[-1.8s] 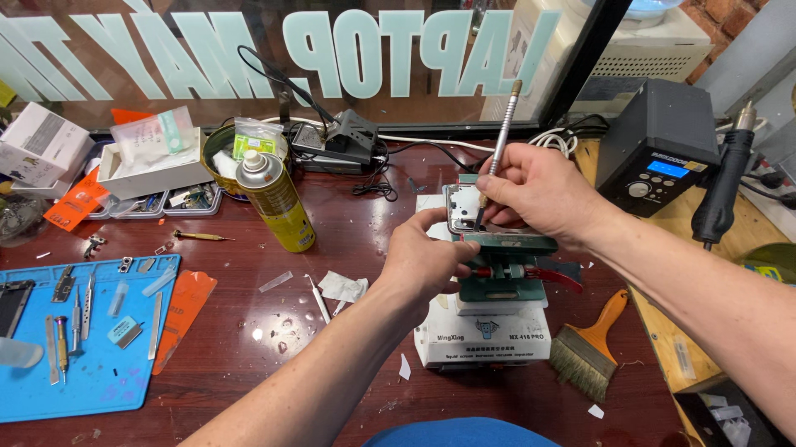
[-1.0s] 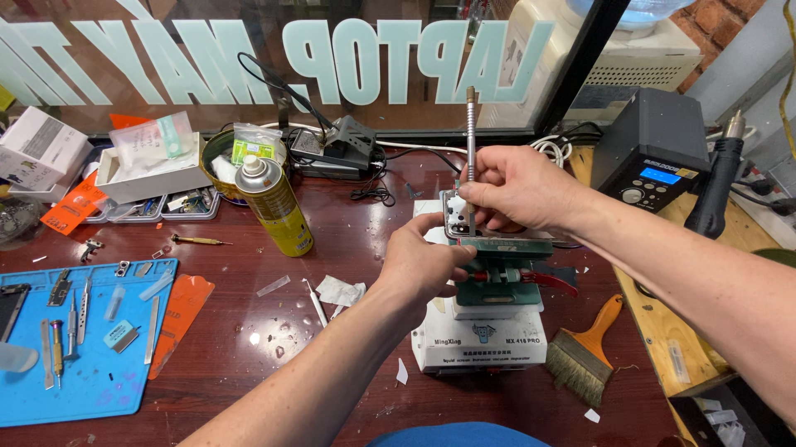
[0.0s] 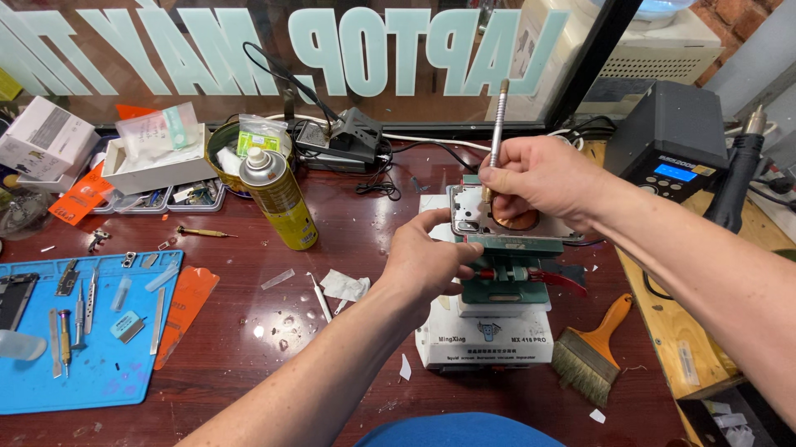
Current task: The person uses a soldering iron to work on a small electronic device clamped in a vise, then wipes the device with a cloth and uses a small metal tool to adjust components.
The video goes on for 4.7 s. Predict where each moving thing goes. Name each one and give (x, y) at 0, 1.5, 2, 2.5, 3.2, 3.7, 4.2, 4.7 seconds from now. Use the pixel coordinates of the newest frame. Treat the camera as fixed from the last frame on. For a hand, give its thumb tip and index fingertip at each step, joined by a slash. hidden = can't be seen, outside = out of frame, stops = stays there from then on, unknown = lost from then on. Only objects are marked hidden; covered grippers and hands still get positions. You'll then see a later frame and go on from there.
silver metal craft knife with brass ends: (496, 143) (508, 147) (502, 148) (487, 150) (409, 200) (614, 193) (572, 231) (551, 223)
left hand: (479, 250)/(464, 219) (477, 250)/(459, 220) (483, 244)/(463, 221) (483, 246)/(463, 221) (338, 266)/(341, 249) (392, 229)/(394, 239) (481, 222)/(427, 173) (477, 249)/(437, 223)
right hand: (482, 175)/(485, 186) (491, 175)/(491, 182) (488, 181)/(486, 187) (477, 187)/(480, 194) (405, 228)/(411, 238) (558, 198)/(555, 202) (604, 190)/(572, 168) (539, 235)/(509, 217)

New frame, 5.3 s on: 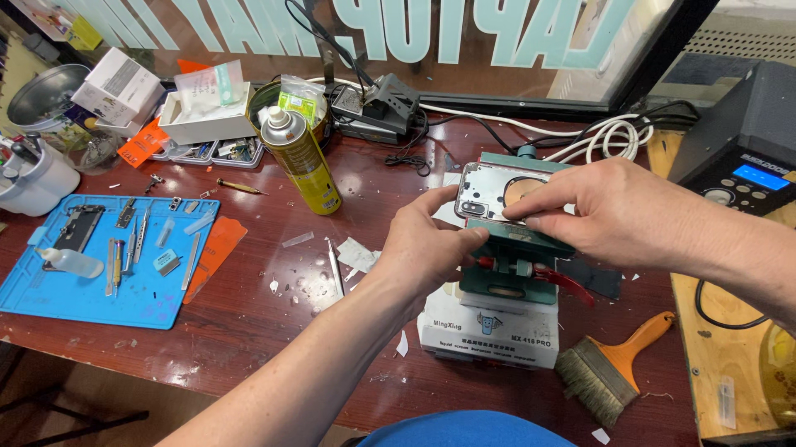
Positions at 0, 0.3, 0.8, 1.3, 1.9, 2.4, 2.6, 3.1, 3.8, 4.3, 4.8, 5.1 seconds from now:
silver metal craft knife with brass ends: (547, 220) (537, 220) (531, 219) (522, 215) (571, 269) (671, 247) (685, 251) (673, 261) (708, 175) (693, 198) (700, 197) (656, 171)
left hand: (484, 237)/(461, 193) (485, 236)/(460, 191) (483, 236)/(461, 193) (483, 234)/(464, 190) (444, 181)/(444, 193) (457, 182)/(452, 186) (446, 184)/(449, 180) (440, 157)/(438, 166) (460, 185)/(444, 195) (448, 190)/(453, 187) (444, 186)/(438, 178) (442, 179)/(459, 155)
right hand: (530, 227)/(508, 210) (525, 226)/(503, 210) (515, 228)/(492, 210) (514, 208)/(495, 192) (516, 210)/(494, 200) (643, 172)/(624, 165) (666, 185)/(650, 178) (656, 193)/(641, 184) (637, 169)/(611, 150) (643, 168)/(604, 166) (647, 170)/(610, 165) (610, 152)/(566, 172)

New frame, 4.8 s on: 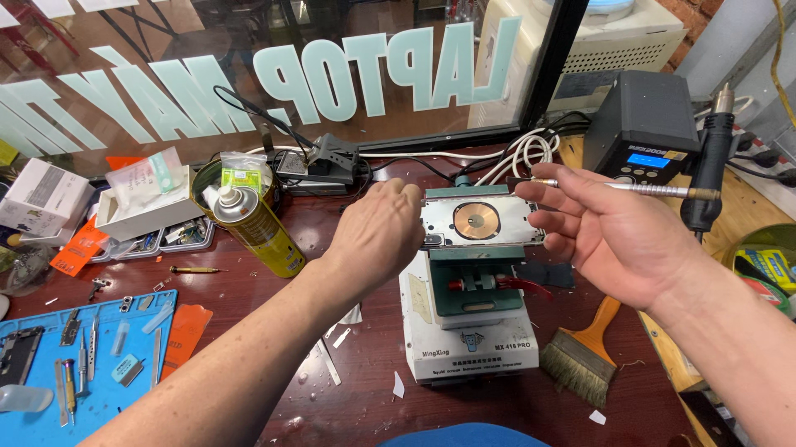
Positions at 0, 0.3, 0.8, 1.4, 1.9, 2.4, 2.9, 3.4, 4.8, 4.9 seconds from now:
silver metal craft knife with brass ends: (616, 186) (577, 172) (563, 182) (564, 183) (557, 179) (556, 184) (559, 182) stops
left hand: (409, 220)/(402, 214) (406, 215)/(416, 190) (426, 223)/(436, 208) (409, 222)/(428, 189) (398, 219)/(400, 191) (412, 223)/(442, 163) (413, 227)/(429, 165) (399, 218)/(404, 158) (382, 212)/(382, 186) (373, 217)/(384, 191)
right hand: (571, 173)/(542, 174) (539, 164)/(509, 187) (533, 169)/(502, 192) (535, 168)/(507, 190) (522, 173)/(504, 190) (525, 174)/(505, 191) (530, 171)/(509, 190) (528, 170)/(508, 190) (533, 167)/(512, 186) (527, 169)/(510, 183)

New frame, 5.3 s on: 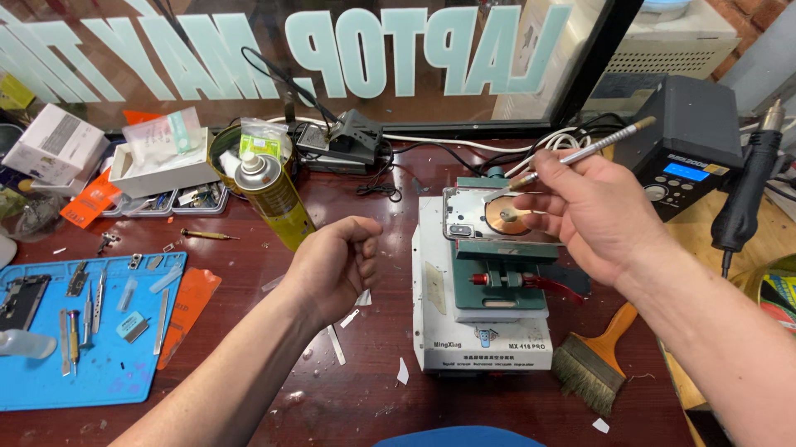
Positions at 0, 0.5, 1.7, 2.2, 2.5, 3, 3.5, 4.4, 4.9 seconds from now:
silver metal craft knife with brass ends: (572, 158) (537, 150) (475, 142) (466, 137) (464, 140) (460, 146) stops
left hand: (369, 224)/(378, 223) (400, 250)/(396, 217) (450, 232)/(447, 222) (449, 233)/(444, 207) stops
right hand: (543, 156)/(528, 167) (505, 162)/(499, 168) (458, 165)/(459, 161) (452, 152)/(449, 155) (450, 154)/(446, 157) (446, 159)/(445, 166) (444, 158)/(444, 164) (442, 163)/(441, 170) (444, 163)/(443, 171)

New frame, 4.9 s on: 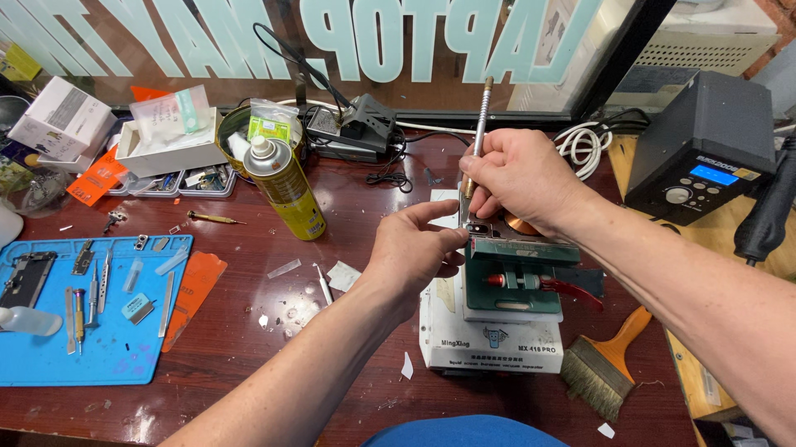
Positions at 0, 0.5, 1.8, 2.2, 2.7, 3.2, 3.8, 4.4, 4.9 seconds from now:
silver metal craft knife with brass ends: (476, 147) (477, 147) (533, 121) (518, 123) (509, 122) (505, 125) (503, 125) (563, 172) (568, 294)
left hand: (467, 235)/(463, 207) (467, 235)/(463, 208) (461, 211)/(451, 194) (471, 216)/(467, 196) (470, 217)/(463, 194) (468, 217)/(461, 194) (467, 220)/(460, 198) (478, 193)/(480, 213) (480, 198)/(492, 228)
right hand: (464, 161)/(462, 169) (462, 163)/(460, 172) (513, 127)/(509, 134) (498, 129)/(494, 139) (485, 133)/(485, 143) (485, 133)/(485, 144) (483, 136)/(485, 146) (542, 175)/(531, 178) (544, 272)/(527, 247)

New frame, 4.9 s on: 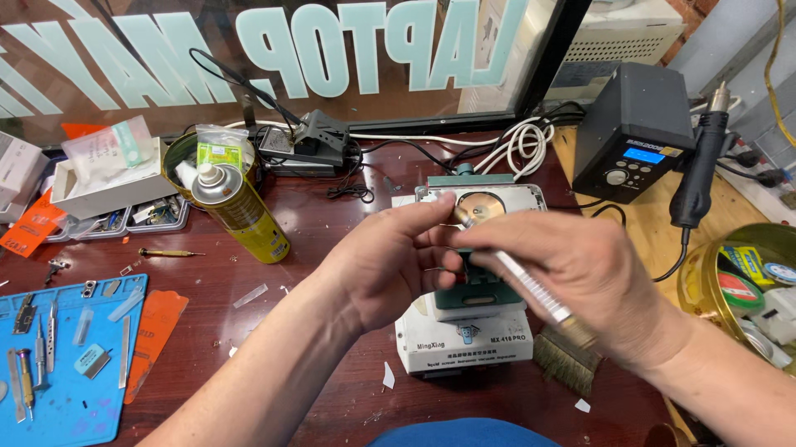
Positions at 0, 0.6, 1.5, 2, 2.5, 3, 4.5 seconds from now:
silver metal craft knife with brass ends: (525, 281) (505, 231) (604, 243) (588, 229) (594, 227) (592, 228) (584, 231)
left hand: (436, 196)/(451, 225) (465, 198)/(468, 213) (485, 263)/(477, 247) (515, 268)/(532, 245) (530, 260)/(541, 248) (527, 268)/(555, 242) (522, 265)/(555, 240)
right hand: (502, 261)/(484, 240) (521, 259)/(508, 215) (576, 243)/(566, 215) (586, 232)/(574, 221) (589, 229)/(572, 219) (590, 235)/(568, 222) (587, 243)/(570, 235)

